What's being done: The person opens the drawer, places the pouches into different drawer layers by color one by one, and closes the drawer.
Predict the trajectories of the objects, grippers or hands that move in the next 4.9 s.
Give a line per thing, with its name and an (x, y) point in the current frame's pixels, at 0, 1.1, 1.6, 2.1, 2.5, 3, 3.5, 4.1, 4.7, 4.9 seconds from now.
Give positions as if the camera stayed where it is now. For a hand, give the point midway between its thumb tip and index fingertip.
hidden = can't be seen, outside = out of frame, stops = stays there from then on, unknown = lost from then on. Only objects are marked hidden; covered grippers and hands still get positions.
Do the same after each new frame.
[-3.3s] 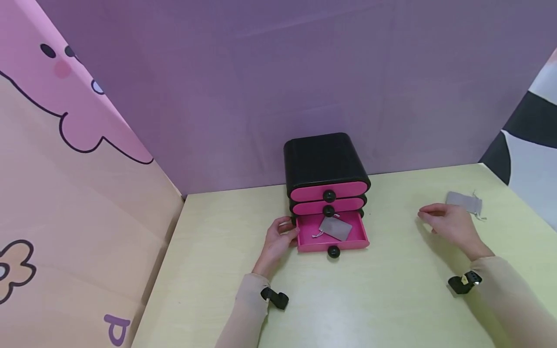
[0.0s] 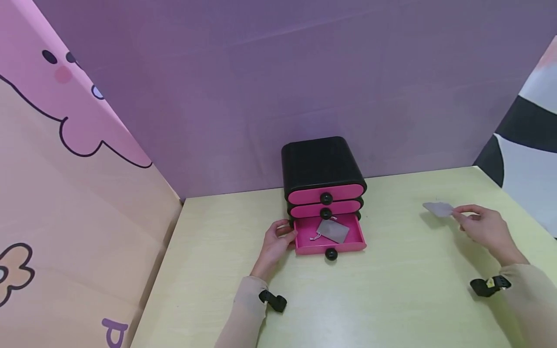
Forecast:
gray drawstring pouch: (439, 209) (408, 217) (394, 221) (379, 225) (365, 227) (348, 229) (335, 229) (330, 228) stops
right hand: (458, 210) (429, 217) (415, 221) (399, 224) (386, 226) (367, 227) (356, 228) stops

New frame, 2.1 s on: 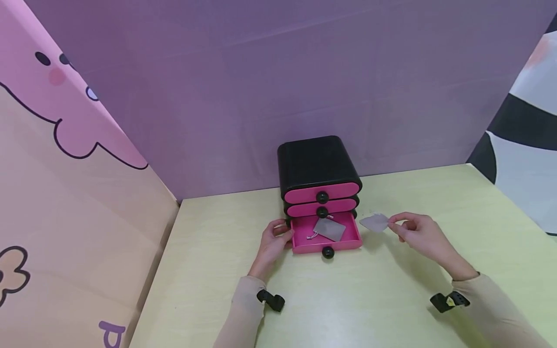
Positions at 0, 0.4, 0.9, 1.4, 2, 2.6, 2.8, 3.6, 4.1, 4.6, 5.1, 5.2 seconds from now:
gray drawstring pouch: (374, 222) (360, 225) (343, 227) (331, 227) (326, 226) stops
right hand: (394, 222) (382, 223) (363, 225) (352, 226) (348, 226) (349, 226) (349, 225) (350, 234) (337, 252) (334, 250) (334, 245) (333, 244)

